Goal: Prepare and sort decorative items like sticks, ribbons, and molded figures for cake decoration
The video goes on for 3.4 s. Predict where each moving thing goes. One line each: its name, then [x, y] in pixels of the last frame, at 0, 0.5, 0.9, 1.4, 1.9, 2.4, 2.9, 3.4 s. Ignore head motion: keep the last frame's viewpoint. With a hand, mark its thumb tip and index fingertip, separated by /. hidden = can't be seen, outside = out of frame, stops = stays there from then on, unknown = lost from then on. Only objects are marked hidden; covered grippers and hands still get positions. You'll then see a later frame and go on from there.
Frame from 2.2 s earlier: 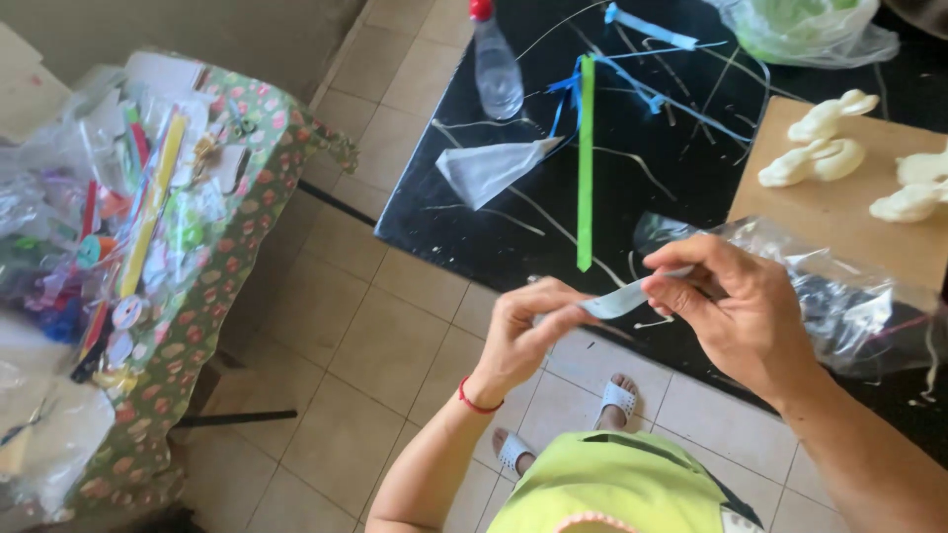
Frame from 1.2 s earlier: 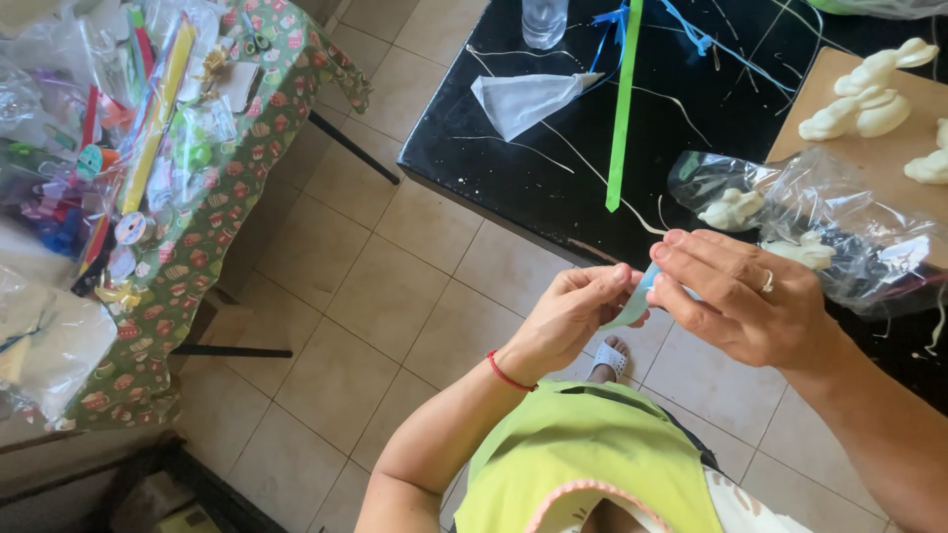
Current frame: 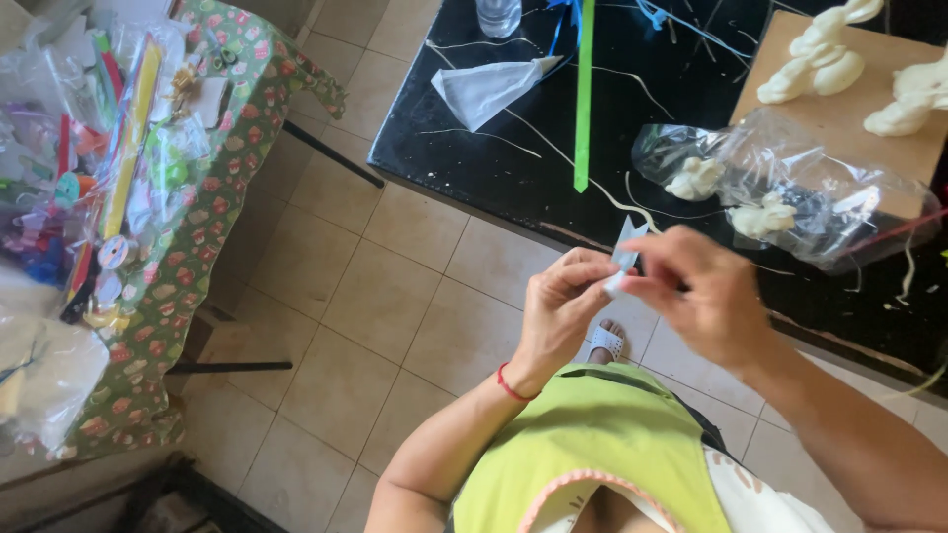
light blue pull-bow ribbon: [622, 259] [577, 348] [592, 352] [587, 351] [585, 350] [588, 352] [583, 344] [583, 331]
left hand: [627, 283]/[628, 271] [567, 340]/[561, 340] [593, 335]/[592, 335] [591, 326]/[589, 325] [589, 323]/[574, 326] [572, 317]/[572, 336] [571, 342]/[577, 344] [578, 329]/[584, 312]
right hand: [623, 279]/[625, 243] [933, 146]/[866, 198] [608, 323]/[611, 298] [584, 305]/[581, 323] [570, 310]/[580, 328] [618, 284]/[609, 323] [570, 311]/[583, 326] [587, 323]/[595, 356]

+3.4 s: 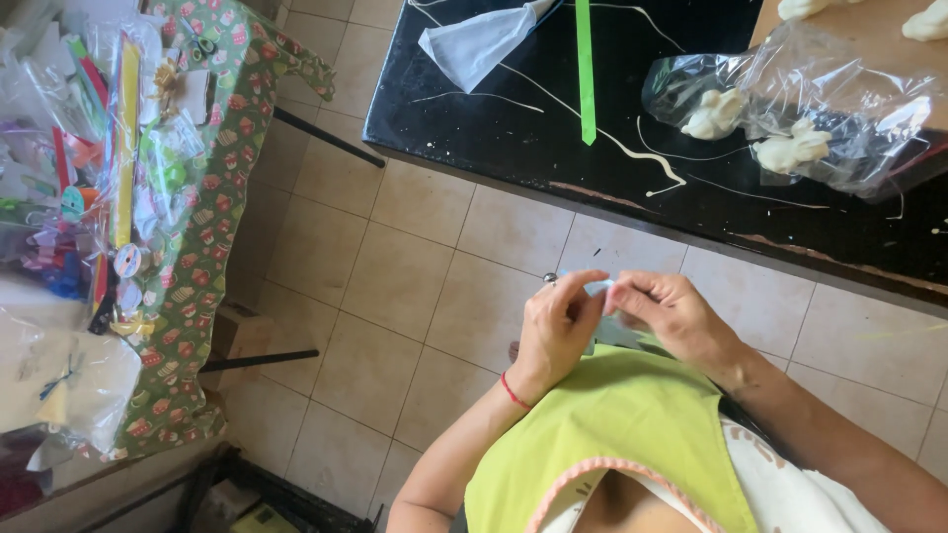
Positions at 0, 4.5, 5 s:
light blue pull-bow ribbon: [604, 296] outside outside
green pull-bow ribbon: [585, 59] outside [565, 46]
left hand: [599, 295]/[605, 277] outside [560, 110]/[573, 99]

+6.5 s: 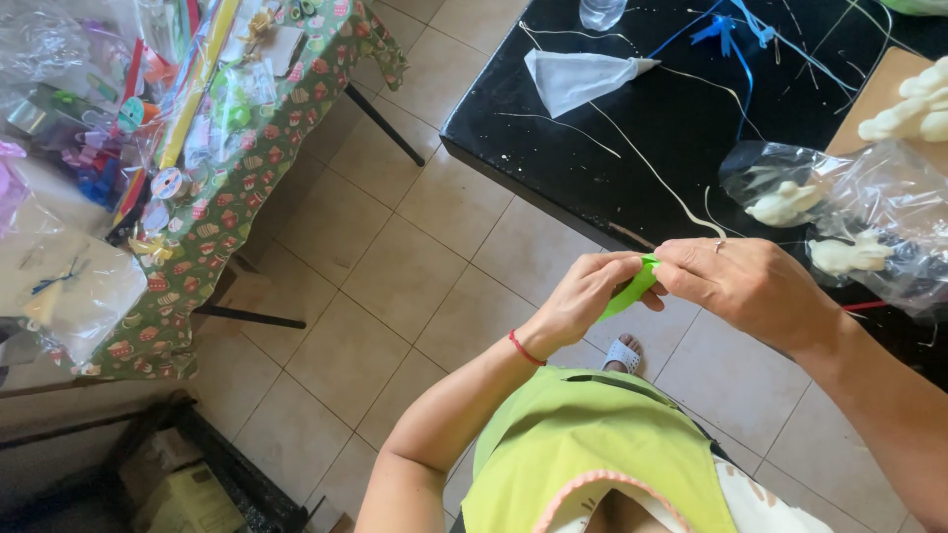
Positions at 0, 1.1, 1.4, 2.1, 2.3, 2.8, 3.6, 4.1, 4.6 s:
green pull-bow ribbon: [633, 287] [681, 289] [685, 309] [635, 372] [656, 397] [637, 395] [613, 376] [656, 402] [728, 376]
left hand: [636, 255]/[669, 277] [678, 268]/[690, 260] [690, 292]/[692, 294] [644, 360]/[644, 363] [669, 379]/[667, 377] [641, 360]/[640, 373] [596, 348]/[589, 366] [646, 390]/[661, 393] [719, 354]/[735, 362]
right hand: [670, 273]/[659, 271] [702, 303]/[690, 292] [681, 282]/[679, 281] [887, 320]/[839, 289] [676, 338]/[666, 339] [657, 328]/[644, 355] [658, 346]/[642, 373] [662, 362]/[658, 364] [738, 374]/[737, 371]

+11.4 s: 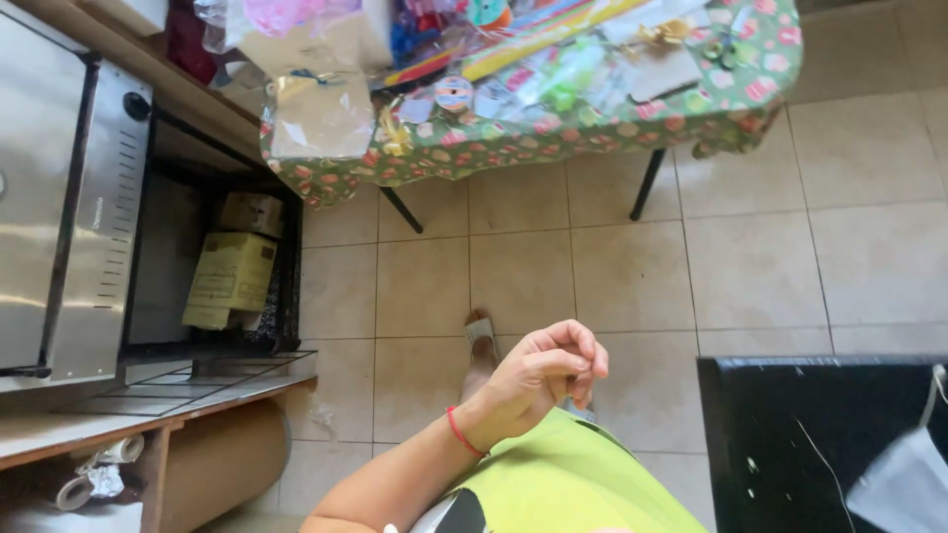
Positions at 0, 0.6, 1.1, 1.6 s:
left hand: [590, 366]/[586, 359] [448, 170]/[452, 168] [565, 33]/[571, 29] [633, 10]/outside

